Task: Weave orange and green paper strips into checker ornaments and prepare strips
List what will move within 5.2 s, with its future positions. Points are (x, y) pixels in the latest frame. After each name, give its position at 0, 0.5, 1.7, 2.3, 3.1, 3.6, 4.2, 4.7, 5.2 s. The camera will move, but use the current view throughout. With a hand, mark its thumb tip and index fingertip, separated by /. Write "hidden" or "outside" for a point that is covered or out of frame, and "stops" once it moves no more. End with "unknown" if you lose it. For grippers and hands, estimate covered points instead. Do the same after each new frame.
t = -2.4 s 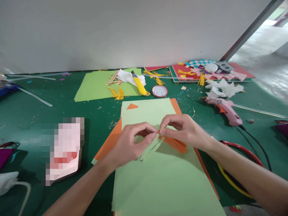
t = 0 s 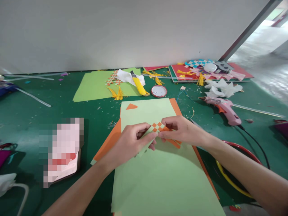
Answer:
orange and green woven paper strips: (158, 129) (158, 129) (157, 126) (158, 132) (165, 154) (167, 153) (164, 146) (162, 148) (161, 148)
left hand: (157, 133)/(150, 142) (157, 132)/(153, 142) (154, 124)/(157, 140) (156, 134)/(149, 144) (158, 159)/(155, 158) (158, 159)/(162, 158) (156, 154)/(159, 151) (153, 155)/(158, 153) (152, 156)/(157, 153)
right hand: (158, 136)/(172, 134) (158, 136)/(169, 136) (166, 125)/(164, 126) (161, 137)/(158, 127) (187, 144)/(184, 140) (187, 164)/(182, 148) (189, 149)/(181, 145) (172, 145)/(166, 144) (173, 144)/(172, 147)

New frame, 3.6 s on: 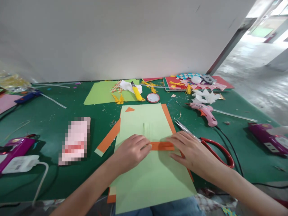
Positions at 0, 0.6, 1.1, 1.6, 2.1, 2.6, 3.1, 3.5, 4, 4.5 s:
orange and green woven paper strips: (154, 145) (152, 139) (151, 141) stops
left hand: (147, 149)/(150, 148) (146, 144)/(149, 143) (143, 146)/(147, 144) (143, 146)/(146, 145) (143, 147)/(147, 145) (143, 146)/(147, 145) (145, 147)/(148, 144) (149, 150)/(147, 146) (142, 143)/(146, 144) (140, 144)/(146, 146)
right hand: (169, 153)/(166, 142) (170, 141)/(165, 139) (159, 139)/(155, 138) (160, 139)/(159, 141) (164, 137)/(168, 141) (180, 133)/(185, 139) (166, 148)/(167, 150) (158, 147)/(146, 145) (179, 129)/(175, 127) (201, 112)/(209, 116)

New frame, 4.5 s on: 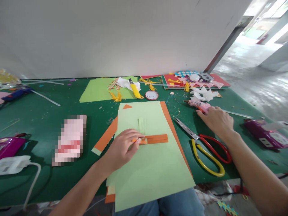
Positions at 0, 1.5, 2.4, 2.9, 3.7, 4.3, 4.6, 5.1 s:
orange and green woven paper strips: (148, 139) (149, 140) (149, 139) (151, 138) (150, 137) (153, 141) (156, 144) (157, 143)
pink hot glue gun: (203, 107) (163, 123) (193, 108) (194, 109) (194, 110) stops
left hand: (139, 141)/(144, 144) (138, 141)/(138, 152) (142, 142)/(145, 140) (143, 141)/(147, 140) (148, 144)/(149, 138) (136, 138)/(150, 138) (150, 137)/(155, 141) (150, 136)/(153, 141)
right hand: (199, 109)/(207, 113) (168, 131)/(172, 127) (192, 119)/(199, 115) (194, 120)/(201, 117) stops

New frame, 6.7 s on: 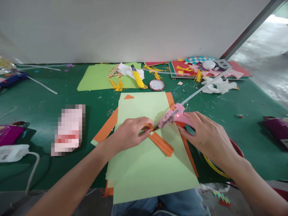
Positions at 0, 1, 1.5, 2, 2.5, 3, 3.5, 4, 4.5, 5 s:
orange and green woven paper strips: (155, 136) (155, 135) (157, 136) (158, 137) (156, 135) (155, 132) (156, 132) (156, 129) (151, 130) (153, 136)
pink hot glue gun: (175, 115) (179, 115) (199, 110) (204, 110) (207, 111) (210, 111) (210, 112) (212, 112) (214, 111) (211, 110)
left hand: (148, 130)/(153, 128) (149, 129)/(156, 122) (153, 132)/(160, 121) (153, 132)/(159, 120) (158, 141)/(148, 119) (151, 141)/(154, 119) (158, 140)/(153, 120) (150, 126)/(150, 115) (150, 120)/(152, 114) (153, 129)/(157, 132)
right hand: (181, 127)/(185, 120) (182, 128)/(189, 118) (198, 123)/(208, 114) (201, 123)/(213, 116) (205, 125)/(217, 117) (206, 126)/(218, 118) (207, 127)/(217, 117) (209, 126)/(220, 118) (211, 124)/(222, 117) (209, 123)/(218, 117)

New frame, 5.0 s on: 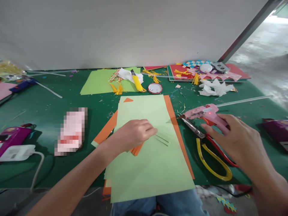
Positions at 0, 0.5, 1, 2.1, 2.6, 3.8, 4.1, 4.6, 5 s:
pink hot glue gun: (207, 113) (206, 113) (205, 113) (175, 116) (171, 116) stops
left hand: (150, 131)/(154, 134) (149, 131)/(154, 131) (148, 131)/(154, 131) (146, 129)/(153, 128) (144, 130)/(148, 132) (146, 128)/(145, 131) (146, 127)/(145, 130) (146, 127)/(145, 130) (144, 130)/(145, 129)
right hand: (205, 125)/(214, 120) (203, 126)/(214, 120) (202, 126)/(214, 118) (178, 128)/(184, 120) (176, 129)/(181, 124) (176, 128)/(181, 123) (177, 129)/(180, 121) stops

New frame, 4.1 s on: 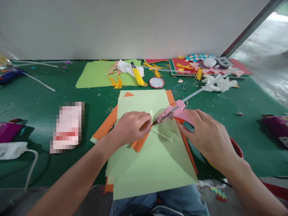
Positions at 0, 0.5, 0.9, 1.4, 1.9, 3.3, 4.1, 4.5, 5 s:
orange and green woven paper strips: (151, 129) (151, 129) (151, 129) (152, 128) (154, 128) (151, 128) (146, 126) (145, 122) (146, 120)
pink hot glue gun: (176, 111) (176, 111) (176, 110) (183, 110) (199, 108) hidden (200, 102) stops
left hand: (148, 123)/(148, 126) (148, 123)/(148, 125) (147, 125)/(148, 124) (148, 122)/(148, 121) (150, 123)/(150, 122) (151, 124)/(154, 111) (147, 125)/(153, 111) (146, 119)/(149, 109) (147, 119)/(150, 111)
right hand: (181, 124)/(184, 116) (181, 123)/(184, 115) (179, 124)/(185, 115) (184, 123)/(191, 113) (195, 122)/(207, 113) unknown

